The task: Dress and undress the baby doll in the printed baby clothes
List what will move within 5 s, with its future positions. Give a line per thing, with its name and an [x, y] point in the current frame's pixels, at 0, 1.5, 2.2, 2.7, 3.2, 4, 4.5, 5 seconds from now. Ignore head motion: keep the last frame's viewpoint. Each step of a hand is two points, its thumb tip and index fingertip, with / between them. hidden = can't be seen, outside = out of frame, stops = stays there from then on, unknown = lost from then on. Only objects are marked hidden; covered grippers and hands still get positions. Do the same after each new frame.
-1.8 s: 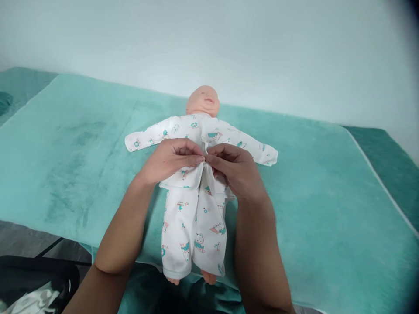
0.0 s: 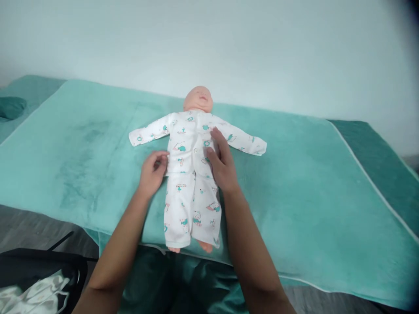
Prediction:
white baby pants with teal print: [192, 208] [192, 208] [192, 208] [191, 208] [189, 204] [190, 195] [189, 198] [186, 203]
left hand: [168, 161]/[171, 158] [130, 138]/[131, 133] [145, 207]/[148, 204] [173, 238]/[171, 221] [176, 239]/[175, 220] [186, 240]/[193, 239] [183, 251]/[189, 249] [164, 181]/[165, 168]
right hand: [209, 148]/[211, 132] [261, 145]/[260, 137] [211, 238]/[214, 234] [214, 248]/[215, 253] [204, 251]/[206, 254] [206, 248]/[206, 245] [213, 259]/[211, 261] [213, 184]/[220, 158]

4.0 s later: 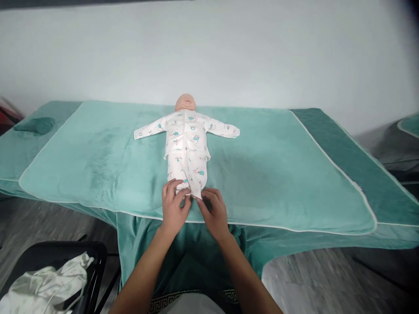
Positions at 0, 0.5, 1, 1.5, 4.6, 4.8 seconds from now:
cream baby garment with pale green print: [47, 285] [47, 285] [47, 285] hidden [156, 176] [238, 143]
left hand: [186, 196]/[190, 194] [184, 202]/[187, 198] [167, 159]/[166, 153] [166, 143]/[165, 140] [140, 183]/[140, 173] [134, 177]/[137, 173]
right hand: [199, 198]/[199, 196] [205, 205]/[203, 205] [199, 154]/[204, 141] [204, 135]/[204, 135] [167, 175]/[171, 150] [232, 148]/[247, 129]

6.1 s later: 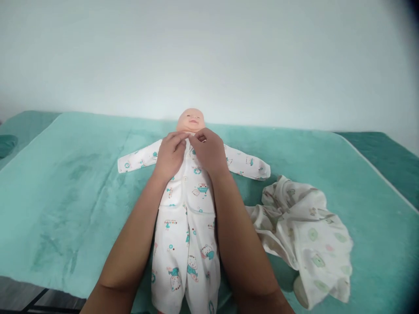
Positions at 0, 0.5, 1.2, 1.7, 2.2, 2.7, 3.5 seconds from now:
left hand: [183, 142]/[192, 136] [185, 158]/[192, 157] [188, 164]/[190, 162] [189, 166]/[189, 166] [184, 165]/[191, 161] [187, 187]/[191, 187] [188, 184]/[188, 182]
right hand: [193, 138]/[196, 143] [196, 149]/[192, 149] [197, 161]/[194, 163] [198, 162]/[195, 164] [197, 161]/[195, 166] [190, 170]/[191, 179] [194, 167]/[190, 175]

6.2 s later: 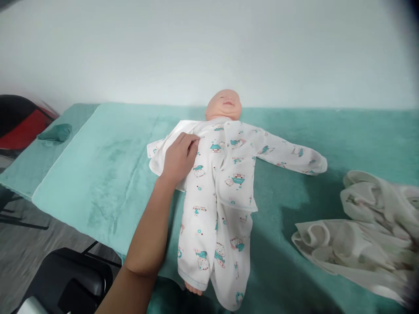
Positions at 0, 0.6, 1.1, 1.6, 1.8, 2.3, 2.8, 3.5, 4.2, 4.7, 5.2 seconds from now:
baby doll: [223, 108] [223, 108] [223, 108] [223, 108] [223, 108] [223, 108] [223, 108] [222, 111] [254, 99] [245, 105] [233, 113]
white baby shirt with teal print: [234, 160] [236, 161] [236, 160] [240, 140] [243, 159] [262, 161] [254, 165] [260, 154] [189, 163] [183, 162] [185, 173]
left hand: [195, 142]/[199, 143] [195, 143]/[199, 142] [196, 143]/[201, 143] [227, 165]/[249, 163] [210, 151]/[226, 147] [190, 139]/[195, 129] [175, 143]/[181, 131] [176, 140]/[180, 133] [169, 139]/[175, 133] [151, 140]/[146, 127] [188, 138]/[190, 130]

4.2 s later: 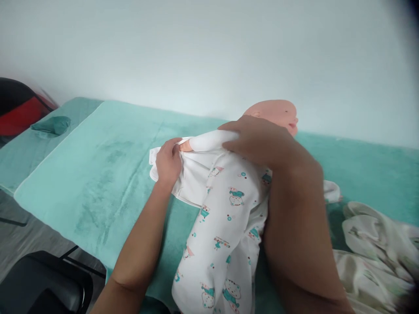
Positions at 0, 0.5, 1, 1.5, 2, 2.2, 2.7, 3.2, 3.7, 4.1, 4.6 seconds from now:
baby doll: [268, 119] [258, 124] [246, 130] [255, 132] [246, 126] [243, 126] [212, 113] [210, 119] [214, 154] stops
white baby shirt with teal print: [193, 174] [187, 173] [189, 184] [270, 206] [278, 205] [277, 205] [263, 194] [265, 191] [279, 213] stops
white baby pants with teal print: [221, 235] [221, 235] [221, 235] [221, 235] [221, 235] [221, 235] [221, 235] [221, 235] [207, 230] [207, 236] [209, 239]
left hand: [175, 147]/[182, 141] [156, 146]/[153, 132] [195, 149]/[197, 140] [207, 148]/[212, 144] [275, 165]/[271, 161] [274, 164]/[270, 156] [247, 138]/[255, 132] [247, 147]/[253, 143] [206, 157]/[201, 141] [210, 160]/[210, 157] [205, 166]/[202, 170]
right hand: [228, 143]/[221, 139] [216, 145]/[209, 137] [217, 147]/[205, 140] [274, 174]/[270, 159] [292, 172]/[284, 155] [286, 168]/[280, 153] [311, 169]/[309, 158] [328, 169]/[335, 162] [235, 173]/[232, 154] [228, 176]/[238, 157] [232, 182]/[254, 195]

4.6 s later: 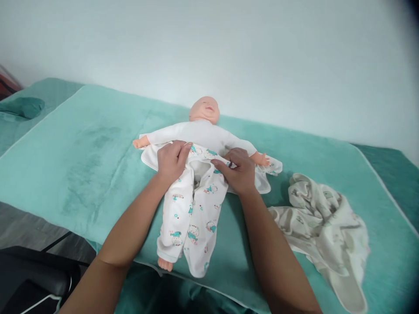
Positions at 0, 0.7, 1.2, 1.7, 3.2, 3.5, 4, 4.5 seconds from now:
white baby pants with teal print: [193, 206] [194, 211] [193, 216] [190, 222] outside outside hidden hidden
left hand: [190, 145]/[188, 152] [175, 178]/[171, 176] [179, 205]/[174, 187] [179, 251]/[168, 190] outside outside unknown
right hand: [212, 159]/[228, 170] [218, 188]/[224, 187] [207, 215]/[216, 200] [200, 270]/[215, 206] outside unknown

